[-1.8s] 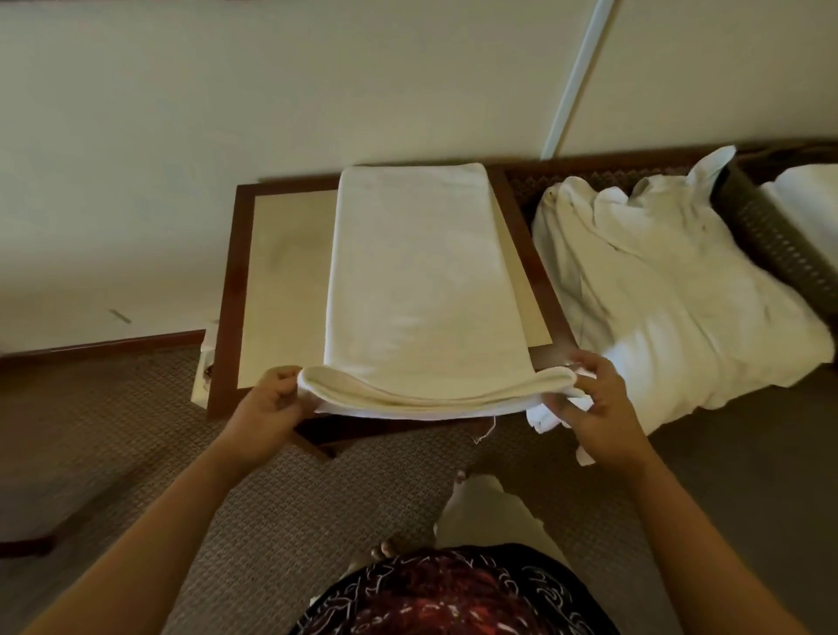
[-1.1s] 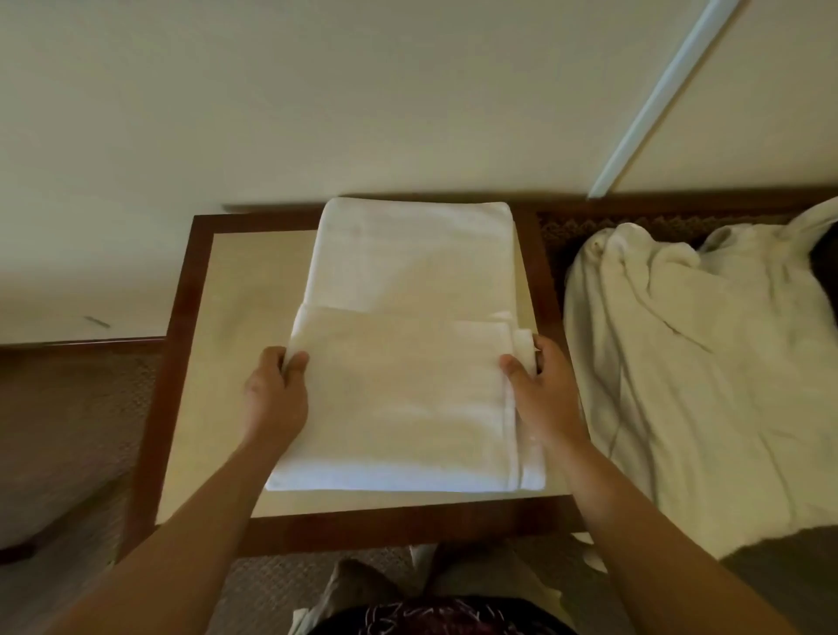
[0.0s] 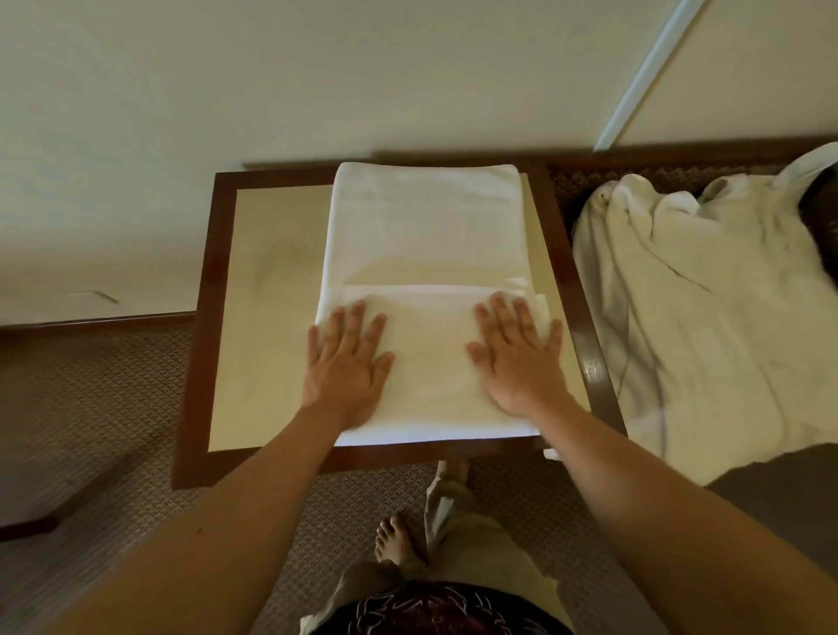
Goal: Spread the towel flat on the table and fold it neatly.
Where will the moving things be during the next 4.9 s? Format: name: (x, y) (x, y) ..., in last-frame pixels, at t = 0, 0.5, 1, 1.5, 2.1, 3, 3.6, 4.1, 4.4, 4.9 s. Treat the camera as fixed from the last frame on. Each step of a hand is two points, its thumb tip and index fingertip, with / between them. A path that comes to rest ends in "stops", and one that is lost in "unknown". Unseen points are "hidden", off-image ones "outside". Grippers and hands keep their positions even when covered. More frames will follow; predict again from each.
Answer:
white towel with gold hotel lettering: (429, 308) (426, 320) (422, 371) (430, 364) (425, 326) (405, 372) (409, 374) (405, 362) (404, 370) (407, 364)
left hand: (385, 352)/(375, 313) (363, 487)/(350, 403) (312, 470)/(295, 427) (287, 303)/(273, 288) (347, 245)/(322, 235) (341, 359)/(346, 378) (355, 357)/(312, 355) (335, 341)/(306, 338) (364, 396)/(324, 374) (374, 329)/(353, 292)
right hand: (474, 341)/(483, 302) (488, 478)/(504, 407) (537, 481)/(538, 450) (564, 349)/(569, 320) (523, 273)/(532, 271) (466, 376)/(507, 408) (452, 355)/(476, 364) (456, 336)/(483, 344) (463, 387)/(498, 372) (428, 305)/(443, 267)

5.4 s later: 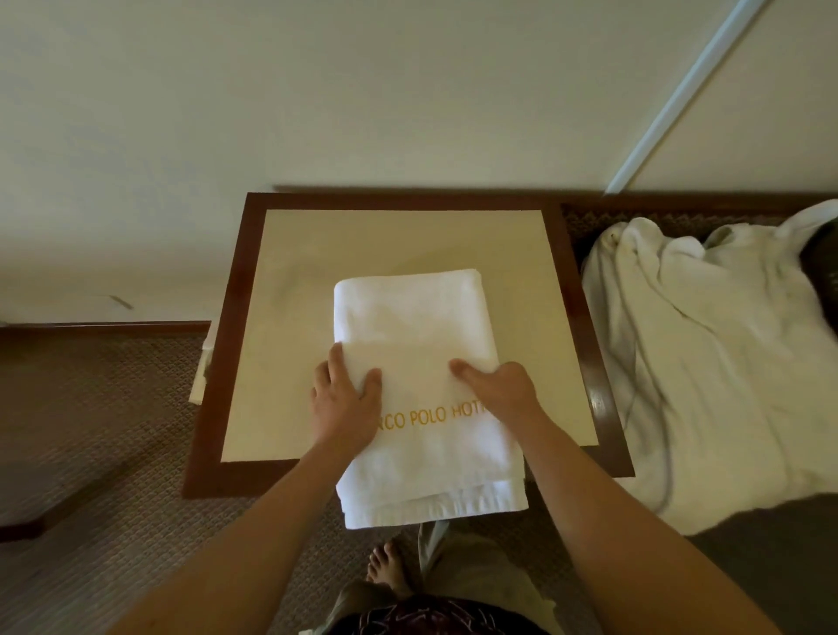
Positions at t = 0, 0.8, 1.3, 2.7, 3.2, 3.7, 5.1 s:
white towel with gold hotel lettering: (422, 390) (433, 469) (601, 529) outside outside outside outside
left hand: (373, 368)/(335, 342) (391, 449)/(360, 445) (592, 517)/(552, 470) outside outside outside outside
right hand: (451, 361)/(474, 386) (471, 481)/(480, 476) (671, 569)/(687, 564) outside outside outside outside

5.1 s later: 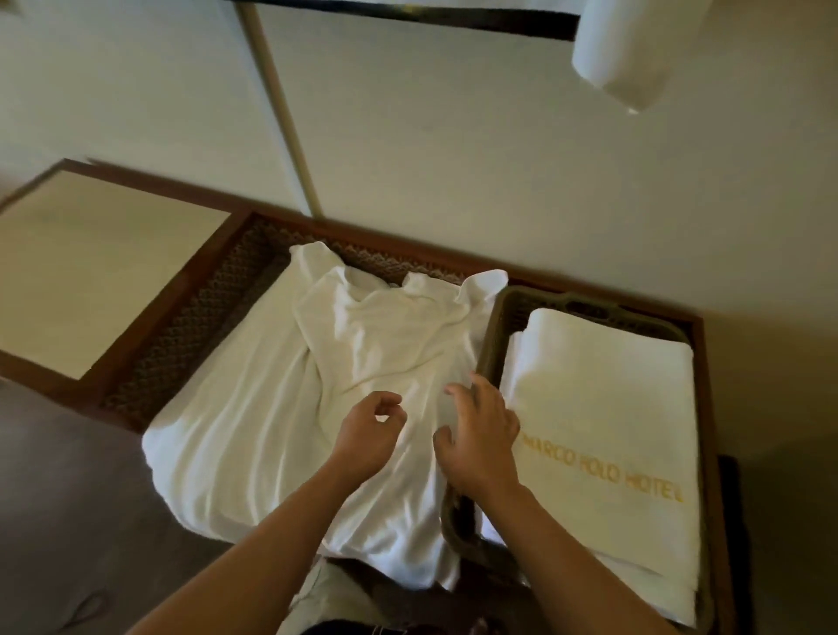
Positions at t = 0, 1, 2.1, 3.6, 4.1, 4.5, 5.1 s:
plain white towel: (393, 360) (362, 350) (148, 510) outside outside outside outside
left hand: (400, 408)/(402, 399) (376, 324)/(382, 327) (89, 461)/(102, 466) outside outside outside outside
right hand: (446, 430)/(446, 391) (390, 348)/(424, 312) (140, 599)/(167, 578) outside outside outside outside

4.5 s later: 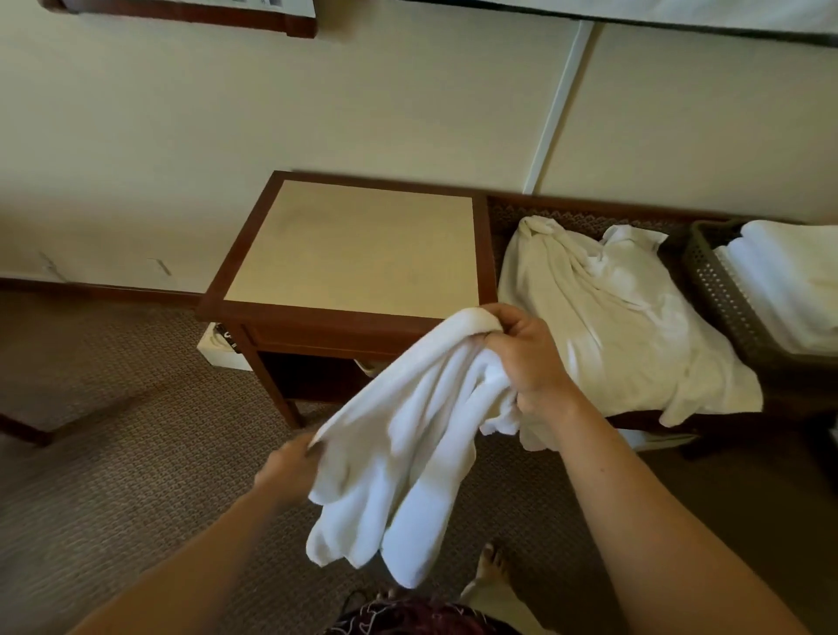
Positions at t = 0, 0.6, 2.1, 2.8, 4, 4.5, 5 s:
plain white towel: (406, 439) (389, 452) (383, 482) (397, 498) (444, 459) (424, 472) (405, 453)
left hand: (321, 439)/(328, 445) (335, 405)/(348, 389) (393, 439)/(402, 420) (402, 398)/(409, 409) (434, 445)/(432, 451) (406, 455)/(406, 461) (368, 447)/(371, 457)
right hand: (478, 340)/(463, 322) (424, 377)/(434, 390) (410, 423)/(407, 414) (419, 401)/(411, 399) (451, 377)/(433, 370) (442, 375)/(424, 363) (438, 368)/(422, 355)

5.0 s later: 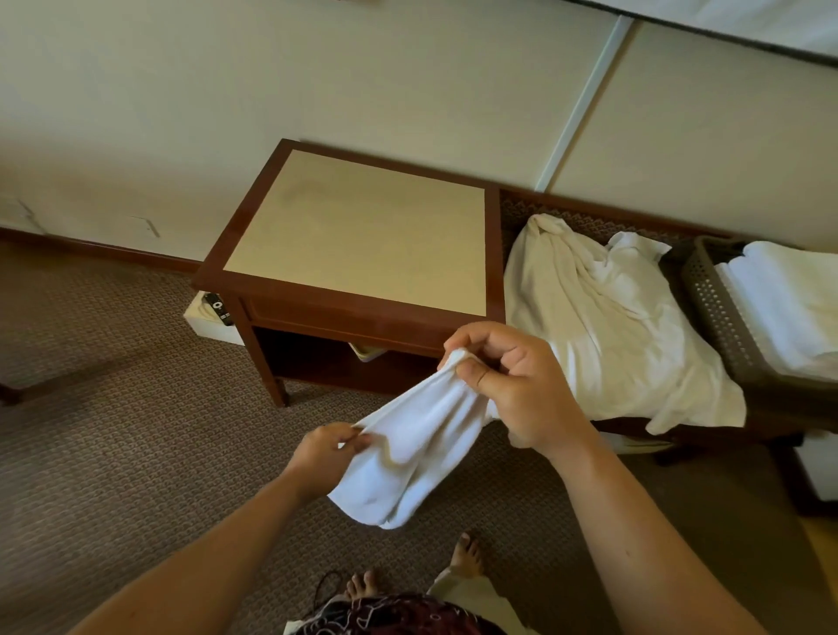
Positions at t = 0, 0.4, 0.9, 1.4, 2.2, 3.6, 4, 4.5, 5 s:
plain white towel: (412, 445) (412, 410) (368, 381) (397, 406) (421, 419) (406, 331) (416, 264) (426, 231) (409, 227)
left hand: (369, 435)/(370, 445) (306, 370)/(318, 372) (255, 287)/(275, 282) (271, 373)/(282, 382) (328, 382)/(322, 384) (340, 235)/(320, 251) (386, 175)/(371, 185) (410, 156)/(394, 161) (397, 141)/(387, 156)
right hand: (462, 364)/(448, 349) (536, 325)/(534, 300) (509, 360)/(500, 358) (503, 310)/(500, 298) (533, 317)/(530, 306) (539, 293)/(535, 291) (528, 226)/(529, 228) (521, 190)/(521, 194) (400, 172)/(402, 168)

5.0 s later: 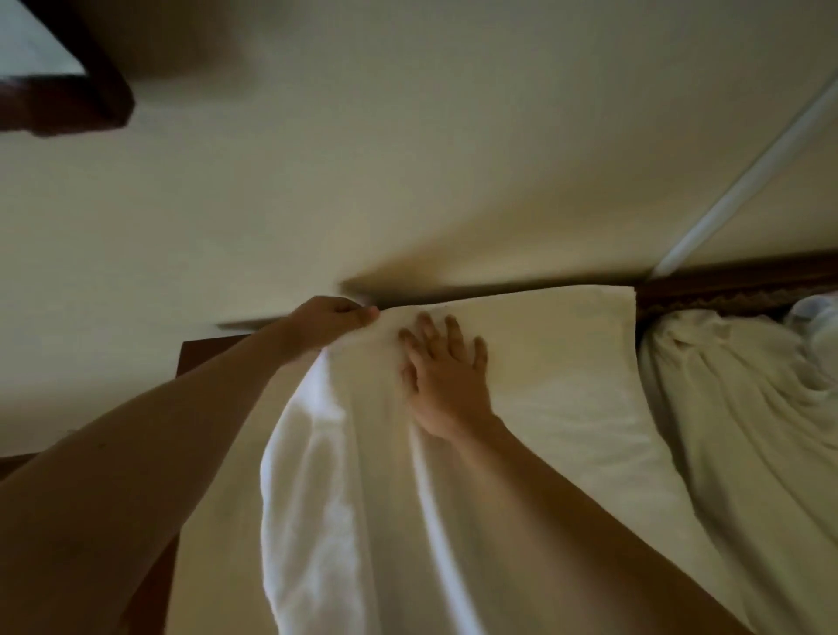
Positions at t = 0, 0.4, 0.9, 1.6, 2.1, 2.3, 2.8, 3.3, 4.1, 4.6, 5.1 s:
plain white towel: (465, 491) (449, 495) (433, 493) (412, 489) (412, 513) (423, 541) (437, 628) outside outside (426, 634) outside
left hand: (386, 313)/(373, 321) (272, 406)/(292, 393) (227, 393)/(243, 400) (180, 340)/(179, 325) (189, 352)/(167, 345) (206, 485)/(175, 460) outside outside outside outside outside
right hand: (409, 361)/(407, 332) (386, 357)/(398, 321) (386, 358)/(398, 319) (387, 357)/(398, 321) (390, 356)/(402, 321) (395, 355)/(403, 328) outside/(489, 591) outside/(479, 600) outside outside outside

